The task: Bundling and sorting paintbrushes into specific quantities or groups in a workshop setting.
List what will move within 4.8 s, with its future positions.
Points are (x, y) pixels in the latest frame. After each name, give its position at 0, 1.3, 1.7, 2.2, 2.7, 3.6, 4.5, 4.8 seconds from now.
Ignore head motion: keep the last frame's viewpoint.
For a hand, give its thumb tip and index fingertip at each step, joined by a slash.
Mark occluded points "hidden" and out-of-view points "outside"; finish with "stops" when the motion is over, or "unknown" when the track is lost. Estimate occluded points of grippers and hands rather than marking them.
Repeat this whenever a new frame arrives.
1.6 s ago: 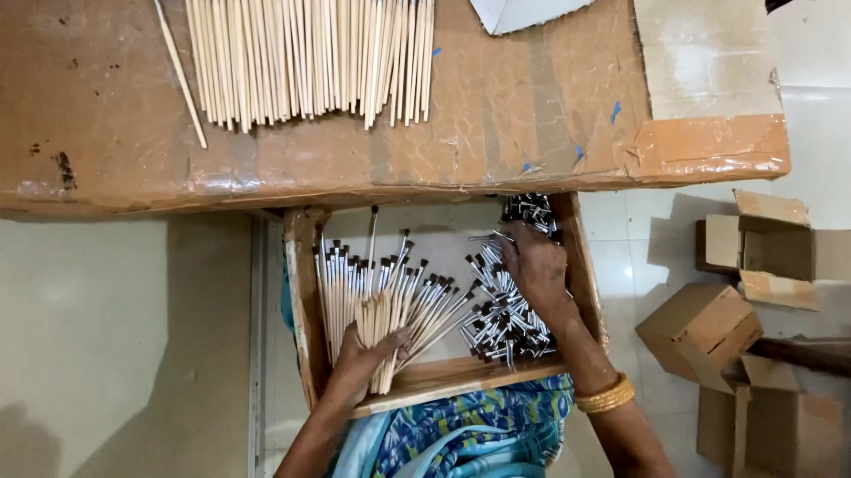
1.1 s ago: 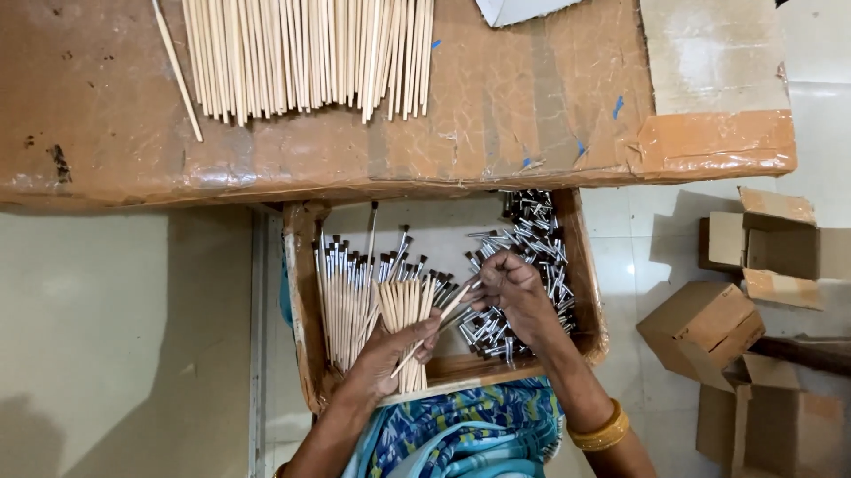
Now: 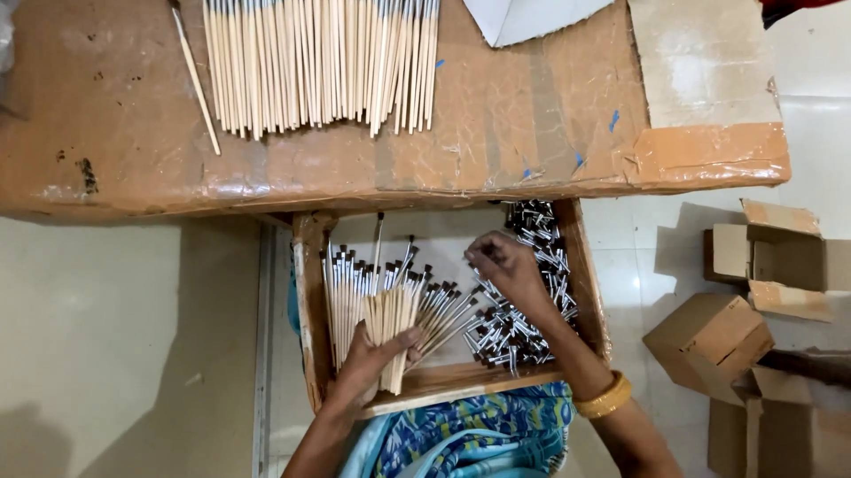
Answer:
bundle of bare wooden handles: (391, 329) (391, 326) (384, 323) (378, 323) (409, 327) (414, 326) (397, 323) (403, 324)
left hand: (414, 333)/(398, 313) (409, 332)/(402, 308) (407, 327)/(404, 314) (401, 328)/(397, 314) (436, 331)/(442, 323) (447, 335)/(447, 331) (423, 333)/(424, 332) (427, 333)/(438, 329)
right hand: (471, 256)/(471, 256) (504, 248)/(496, 232) (512, 247)/(508, 235) (516, 244)/(511, 232) (492, 277)/(488, 273) (483, 291)/(480, 295) (483, 264)/(480, 261) (480, 282)/(475, 283)

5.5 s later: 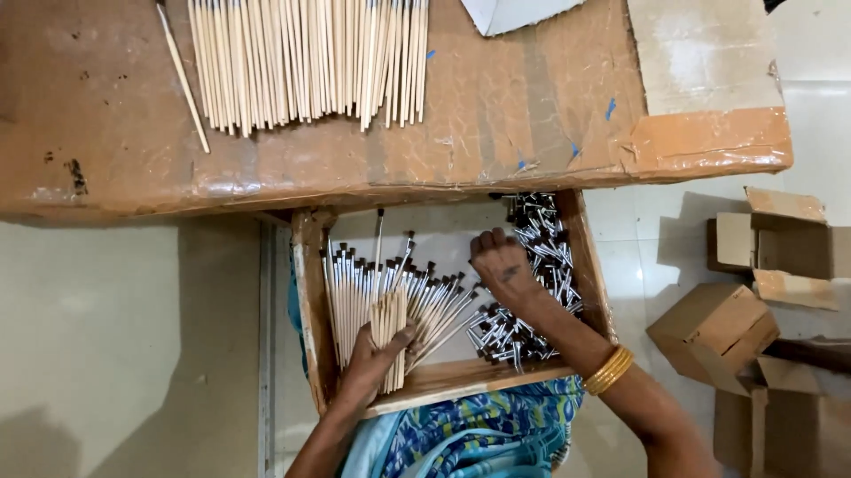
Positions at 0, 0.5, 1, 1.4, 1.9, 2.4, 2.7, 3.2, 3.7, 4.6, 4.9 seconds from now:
bundle of bare wooden handles: (388, 332) (392, 325) (409, 334) (374, 338) (394, 335) (423, 355) (380, 338) (378, 339) (396, 338) (375, 339) (386, 332)
wooden brush handle: hidden (416, 334) (438, 325) hidden hidden hidden hidden hidden hidden hidden hidden
wooden brush handle: hidden hidden hidden hidden (417, 345) (435, 332) hidden hidden hidden hidden hidden
left hand: (407, 329)/(390, 323) (416, 333)/(424, 331) (428, 347)/(426, 330) (390, 344)/(391, 333) (416, 340)/(431, 335) (432, 354)/(430, 334) (398, 343)/(393, 325) (395, 342)/(397, 338) (420, 341)/(433, 334) (391, 343)/(389, 338) (411, 342)/(424, 329)
right hand: (482, 264)/(485, 252) (467, 269)/(462, 275) (462, 290)/(457, 297) (501, 258)/(498, 250) (469, 279)/(464, 279) (455, 297)/(454, 304) (502, 265)/(498, 251) (501, 250)/(500, 246) (475, 281)/(469, 288) (462, 257)/(467, 252) (464, 282)/(457, 283)

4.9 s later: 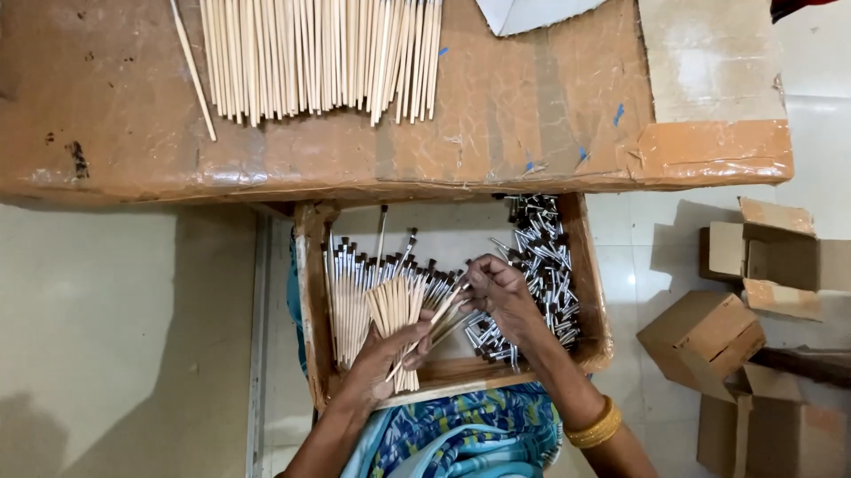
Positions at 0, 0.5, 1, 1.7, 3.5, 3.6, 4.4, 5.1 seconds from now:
bundle of bare wooden handles: (396, 320) (399, 326) (385, 329) (403, 319) (373, 285) (406, 303) (372, 312) (405, 316)
left hand: (421, 331)/(433, 320) (431, 333)/(432, 325) (402, 334)/(404, 325) (430, 330)/(436, 319) (392, 297)/(396, 293) (420, 318)/(420, 313) (389, 318)/(388, 309) (426, 322)/(439, 316)
right hand: (475, 275)/(468, 275) (476, 280)/(473, 287) (505, 253)/(502, 235) (475, 280)/(468, 283) unknown

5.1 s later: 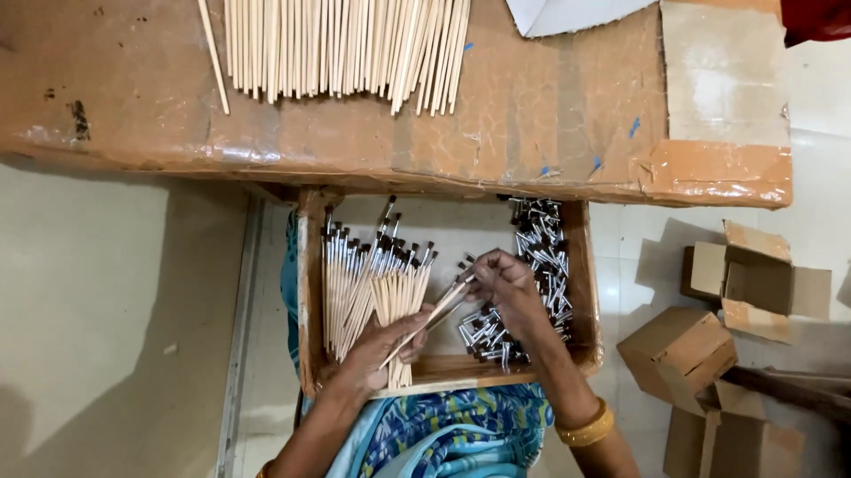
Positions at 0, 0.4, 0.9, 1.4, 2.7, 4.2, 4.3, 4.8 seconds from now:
bundle of bare wooden handles: (398, 313) (415, 324) (385, 305) (390, 316) (389, 316) (395, 319) (401, 322) (421, 328)
wooden brush handle: (422, 327) (443, 317) (430, 327) hidden hidden hidden hidden hidden
wooden brush handle: hidden hidden hidden hidden hidden (412, 328) (423, 332) (449, 324)
metal ferrule brush head: hidden hidden hidden hidden hidden (503, 258) (476, 279) (480, 299)
left hand: (419, 321)/(431, 316) (430, 335)/(425, 322) (403, 317)/(409, 311) (414, 324)/(426, 318) (415, 327)/(428, 324) (415, 323)/(405, 313) (426, 326)/(432, 317) (438, 337)/(440, 321)
right hand: (481, 269)/(477, 270) (472, 288)/(469, 292) (489, 267)/(484, 254) (480, 270)/(474, 274) (479, 275)/(475, 277) (502, 255)/(501, 252) (491, 268)/(489, 269) (482, 289)/(484, 294)

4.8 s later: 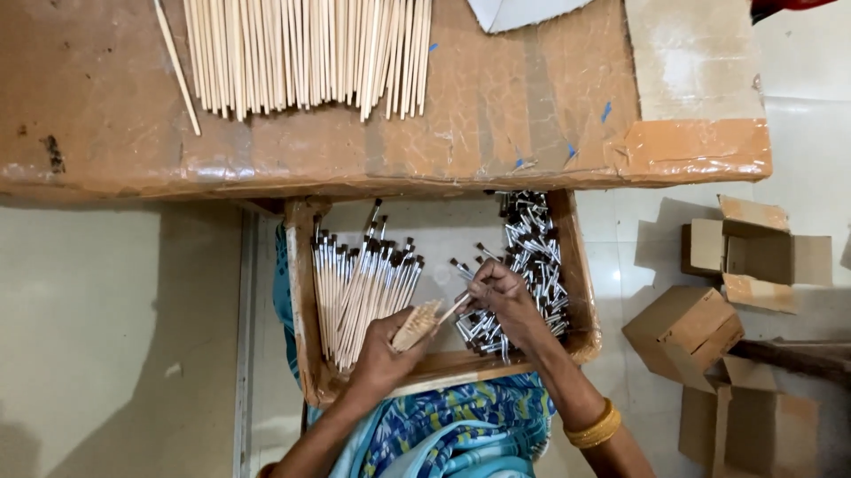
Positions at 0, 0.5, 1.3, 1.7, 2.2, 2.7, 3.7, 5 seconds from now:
bundle of bare wooden handles: (415, 327) (390, 329) (381, 308) (364, 308) (368, 308) (369, 309) (413, 338) (400, 320)
wooden brush handle: (441, 320) (427, 330) (413, 301) hidden hidden hidden hidden hidden
metal ferrule brush head: (471, 293) (495, 269) outside hidden hidden hidden hidden hidden
metal ferrule brush head: hidden hidden hidden hidden hidden (483, 248) (443, 299) (443, 288)
left hand: (432, 334)/(434, 318) (416, 335)/(430, 329) (408, 307)/(411, 300) (391, 309)/(394, 294) (393, 309)/(397, 297) (397, 314)/(398, 298) (408, 342)/(416, 319) (414, 333)/(418, 318)
right hand: (473, 284)/(474, 288) (506, 259)/(500, 265) outside (420, 126)/(409, 102) (483, 279)/(474, 265) (475, 244)/(480, 238) (450, 285)/(449, 293) (452, 280)/(450, 284)

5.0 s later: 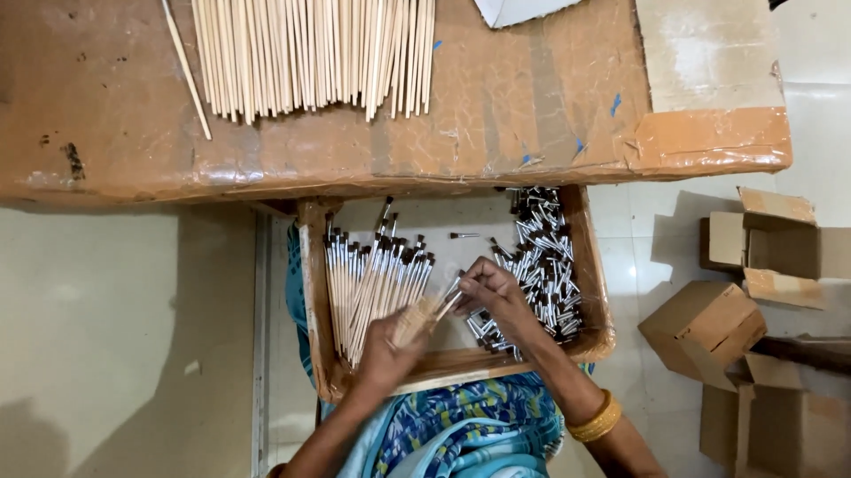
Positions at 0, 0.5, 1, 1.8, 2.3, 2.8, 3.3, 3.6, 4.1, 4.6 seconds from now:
bundle of bare wooden handles: (414, 323) (391, 321) (392, 324) (391, 326) (400, 322) (426, 339) (382, 323) (392, 320) (409, 322) (396, 328)
wooden brush handle: hidden hidden hidden hidden (425, 332) (442, 320) hidden hidden hidden hidden
wooden brush handle: hidden hidden hidden hidden hidden hidden hidden (412, 334) (439, 325) hidden
metal ferrule brush head: (463, 235) (461, 231) (459, 279) (450, 280) hidden hidden hidden hidden hidden hidden
left hand: (428, 336)/(432, 321) (408, 328)/(398, 306) (417, 324)/(427, 313) (401, 339)/(401, 322) (428, 324)/(438, 319) (425, 342)/(429, 328) (398, 327)/(403, 323) (415, 322)/(419, 317) (437, 324)/(444, 320) (411, 338)/(413, 330)
right hand: (465, 283)/(464, 287) (460, 250)/(461, 235) (472, 271)/(464, 269) (507, 262)/(505, 245) (486, 270)/(480, 270) (467, 293)/(469, 300) (506, 249)/(500, 237) (498, 246)/(500, 242) (486, 273)/(484, 279) (491, 270)/(496, 259)

